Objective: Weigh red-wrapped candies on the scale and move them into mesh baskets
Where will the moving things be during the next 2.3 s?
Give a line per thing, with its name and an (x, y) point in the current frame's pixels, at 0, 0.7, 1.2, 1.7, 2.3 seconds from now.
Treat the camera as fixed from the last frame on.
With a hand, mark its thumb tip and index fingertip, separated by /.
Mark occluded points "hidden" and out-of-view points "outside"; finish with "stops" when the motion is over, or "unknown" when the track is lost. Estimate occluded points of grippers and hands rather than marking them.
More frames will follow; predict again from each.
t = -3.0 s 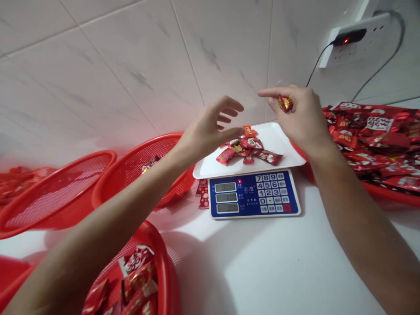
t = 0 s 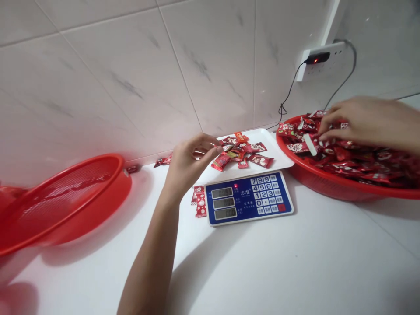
dark red candy packet: (261, 161) (261, 161) (261, 161) (263, 161) (265, 137)
left hand: (224, 148)/(221, 149) (215, 143)/(209, 134) (222, 145)/(213, 136) (220, 145)/(215, 139) (221, 142)/(217, 136)
right hand: (318, 136)/(322, 133) (267, 119)/(264, 106) (269, 118)/(266, 105) (257, 154)/(261, 149) (265, 148)/(262, 129)

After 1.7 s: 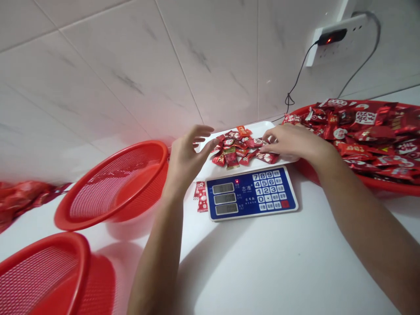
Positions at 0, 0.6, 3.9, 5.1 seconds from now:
dark red candy packet: (266, 157) (266, 131) hidden hidden
right hand: (260, 149)/(264, 144) (266, 143)/(264, 122) unknown

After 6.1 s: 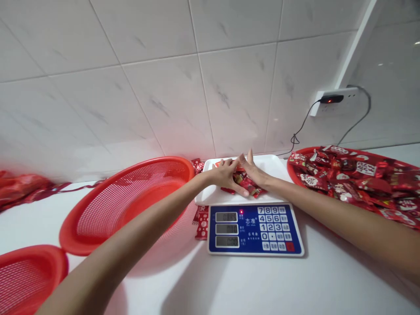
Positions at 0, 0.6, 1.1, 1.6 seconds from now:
pile of small red-wrapped candies: (241, 179) (245, 173) (240, 161) hidden
left hand: (248, 201)/(242, 156) (252, 186)/(250, 172) (241, 167)/(246, 159) unknown
right hand: (239, 149)/(245, 147) (246, 143)/(250, 154) (252, 152)/(249, 157) (225, 203)/(223, 160)

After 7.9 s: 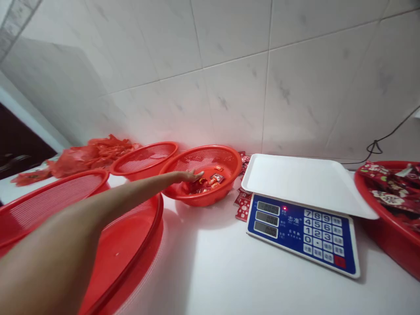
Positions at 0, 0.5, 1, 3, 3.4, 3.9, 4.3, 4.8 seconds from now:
pile of red candy packets: hidden hidden outside (286, 179) stops
handful of red candy packets: hidden hidden hidden hidden outside (301, 165) (315, 156) (313, 156)

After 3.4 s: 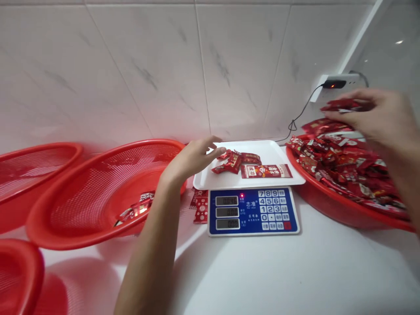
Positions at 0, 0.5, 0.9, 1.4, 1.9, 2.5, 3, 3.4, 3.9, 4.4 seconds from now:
handful of red candy packets: (345, 107) (251, 149) (263, 138) (261, 139) (269, 134) (246, 164) (246, 164) (246, 164) (246, 164) hidden
few red-wrapped candies: hidden hidden hidden hidden hidden hidden hidden hidden (310, 159) (252, 143)
right hand: (315, 117)/(326, 109) (238, 151)/(245, 148) (252, 140)/(261, 134) (252, 140)/(257, 139) (257, 134)/(265, 132) (257, 132)/(250, 132) (255, 135)/(249, 135) (268, 147)/(267, 141) (295, 143)/(304, 151) (253, 144)/(255, 137)

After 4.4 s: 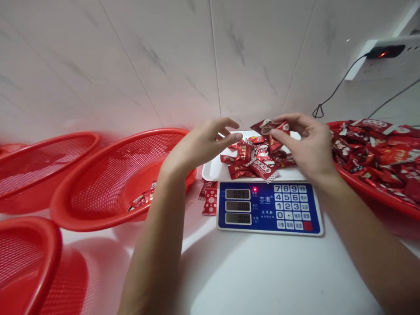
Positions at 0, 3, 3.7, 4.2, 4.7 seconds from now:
pile of red candy packets: (255, 158) (271, 150) (263, 152) (267, 151) (258, 156)
left hand: (240, 135)/(241, 131) (270, 175)/(247, 125) (276, 172)/(259, 138) (262, 165)/(259, 141) (246, 163)/(249, 145)
right hand: (271, 130)/(274, 121) (288, 128)/(289, 120) (255, 133)/(250, 141) (251, 124)/(248, 125) unknown

